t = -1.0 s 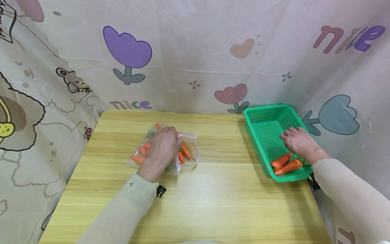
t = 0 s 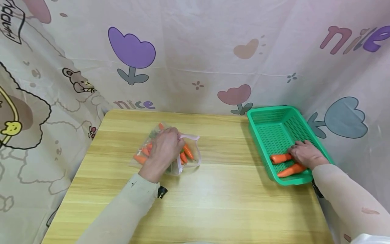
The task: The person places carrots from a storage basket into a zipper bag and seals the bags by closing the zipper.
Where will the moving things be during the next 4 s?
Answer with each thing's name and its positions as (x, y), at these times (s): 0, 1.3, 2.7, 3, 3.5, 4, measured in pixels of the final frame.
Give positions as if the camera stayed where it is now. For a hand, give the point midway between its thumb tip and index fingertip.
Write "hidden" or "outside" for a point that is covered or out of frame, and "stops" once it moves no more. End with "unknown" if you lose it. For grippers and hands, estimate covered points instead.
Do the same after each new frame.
clear zipper bag: (171, 151) (171, 150) (178, 155) (179, 156) (179, 153) (178, 149)
orange carrot with green top: (282, 158) (282, 132) (196, 142) hidden hidden hidden
left hand: (175, 142) (173, 139) (178, 137) (182, 138) (173, 133) (172, 139)
right hand: (292, 157) (295, 141) (202, 149) (190, 149) (200, 149) (185, 141)

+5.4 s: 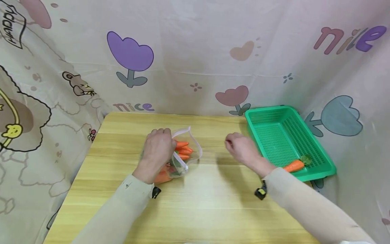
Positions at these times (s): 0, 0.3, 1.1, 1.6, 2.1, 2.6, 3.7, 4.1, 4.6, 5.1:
orange carrot with green top: (294, 166) (294, 166) (289, 168) (286, 162) (279, 148) (280, 143) (220, 138) (190, 141) hidden hidden
right hand: (224, 144) (260, 143) (294, 157) (295, 160) (290, 152) (290, 147) (233, 140) (198, 144) (177, 147) (195, 161)

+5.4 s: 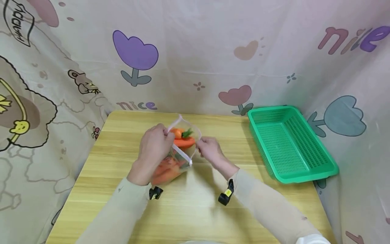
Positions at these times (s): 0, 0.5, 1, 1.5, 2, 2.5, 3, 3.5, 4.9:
clear zipper bag: (175, 152) (187, 151) (185, 155) (194, 161) (195, 157) (196, 158) (196, 154) (195, 156) (193, 155)
left hand: (164, 137) (152, 128) (153, 128) (152, 148) (155, 145) (154, 150) (159, 137) (157, 143) (147, 143)
right hand: (194, 148) (195, 136) unknown

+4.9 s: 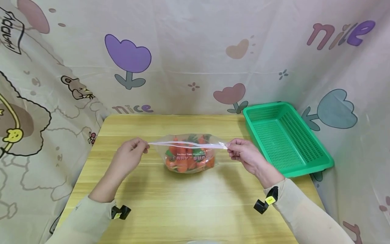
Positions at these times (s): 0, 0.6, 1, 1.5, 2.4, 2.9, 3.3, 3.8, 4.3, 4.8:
left hand: (143, 144) (151, 146) (149, 146) (148, 148) (157, 153) (216, 160) (220, 151) (221, 151) (213, 149) (213, 150)

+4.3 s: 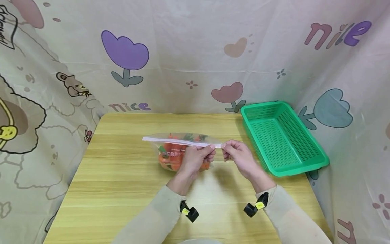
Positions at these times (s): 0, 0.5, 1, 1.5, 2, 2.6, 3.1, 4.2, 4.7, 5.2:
clear zipper bag: (183, 152) (183, 153) (184, 153) (184, 152) (183, 152) (184, 152) (184, 152) (188, 155) (190, 155) (191, 155)
left hand: (211, 148) (210, 149) (212, 149) (209, 147) (208, 147) (205, 147) (203, 146) (191, 144) (186, 142) (177, 140)
right hand: (219, 150) (216, 151) (218, 151) (218, 149) (219, 149) (215, 149) (217, 148) (222, 145) (225, 144) (226, 143)

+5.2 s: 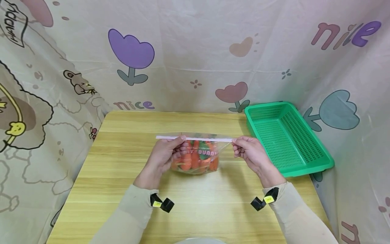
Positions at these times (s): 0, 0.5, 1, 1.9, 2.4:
clear zipper bag: (194, 154) (196, 154) (198, 155) (196, 148) (194, 146)
left hand: (181, 139) (175, 140) (163, 138) (161, 124) (167, 121)
right hand: (230, 143) (232, 143) (235, 142) (228, 125) (221, 123)

